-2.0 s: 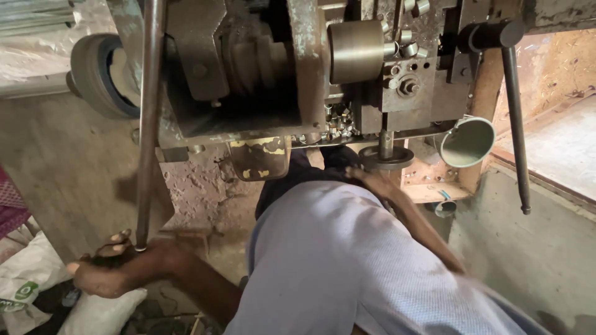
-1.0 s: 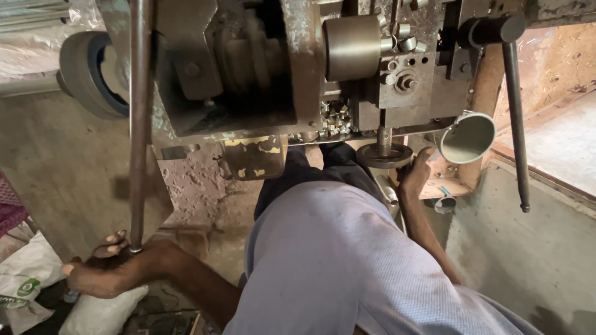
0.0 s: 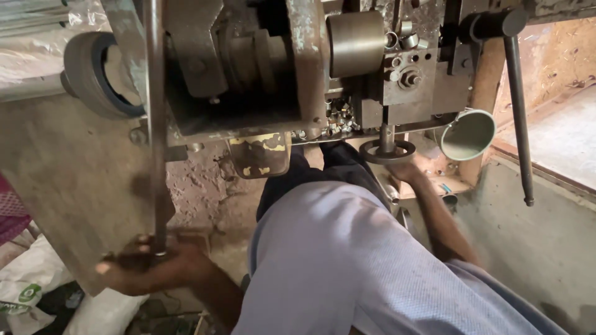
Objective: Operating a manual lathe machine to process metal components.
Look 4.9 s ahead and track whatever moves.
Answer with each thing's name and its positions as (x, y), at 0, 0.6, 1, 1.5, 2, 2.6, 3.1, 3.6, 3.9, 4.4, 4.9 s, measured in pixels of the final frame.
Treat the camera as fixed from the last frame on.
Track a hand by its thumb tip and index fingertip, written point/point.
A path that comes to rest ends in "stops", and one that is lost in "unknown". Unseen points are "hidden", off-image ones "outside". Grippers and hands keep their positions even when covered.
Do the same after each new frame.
long steel lever: (157, 125) (146, 122) (148, 126) (145, 125) (145, 124) (148, 123) (145, 125) (148, 124) (150, 125) (146, 125) (152, 124)
left hand: (115, 258)/(109, 252) (72, 272)/(78, 256) (74, 273)/(81, 258) (76, 275)/(81, 259) (84, 266)/(89, 254) (75, 279)/(80, 256) (68, 276)/(78, 260) (73, 274)/(82, 260) (76, 274)/(84, 258) (105, 252)/(95, 263) (75, 273)/(83, 254)
right hand: (371, 154)/(366, 152) (379, 160)/(375, 155) (431, 153)/(400, 165) (428, 149)/(403, 165) (397, 168)/(390, 167) (370, 171)/(368, 167) (406, 158)/(385, 165) (433, 147)/(402, 159) (388, 157)/(377, 171) (365, 172)/(365, 170) (382, 173)/(375, 179)

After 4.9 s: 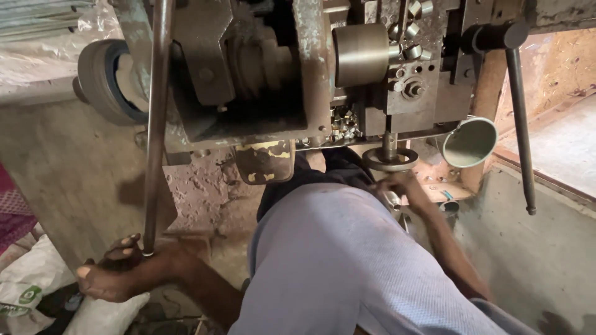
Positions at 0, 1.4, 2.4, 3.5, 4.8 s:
left hand: (81, 275)/(89, 256) (84, 277)/(86, 256) (92, 253)/(83, 259) (87, 269)/(86, 258) (76, 274)/(90, 258)
right hand: (384, 176)/(377, 182) (380, 162)/(378, 164) (376, 172)/(379, 161) (368, 159)/(368, 156) (381, 167)/(375, 169)

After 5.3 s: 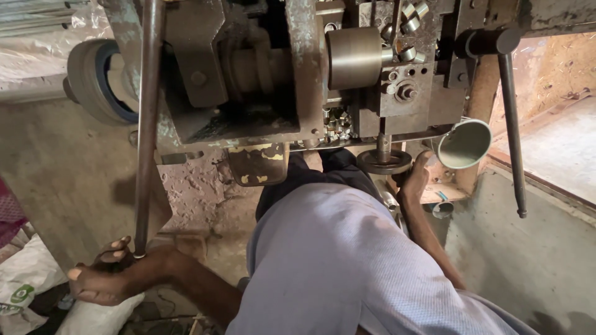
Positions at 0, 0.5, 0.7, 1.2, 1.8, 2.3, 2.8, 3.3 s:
left hand: (73, 277)/(84, 260) (76, 275)/(87, 257) (77, 273)/(87, 258) (104, 258)/(88, 262) (72, 273)/(85, 258) (75, 276)/(83, 259) (76, 268)/(86, 254) (131, 240)/(87, 266)
right hand: (431, 153)/(398, 162) (358, 167)/(360, 159) (394, 174)/(388, 169) (371, 168)/(364, 162) (383, 170)/(375, 174) (432, 154)/(400, 167) (369, 156)/(363, 167) (364, 162)/(364, 160)

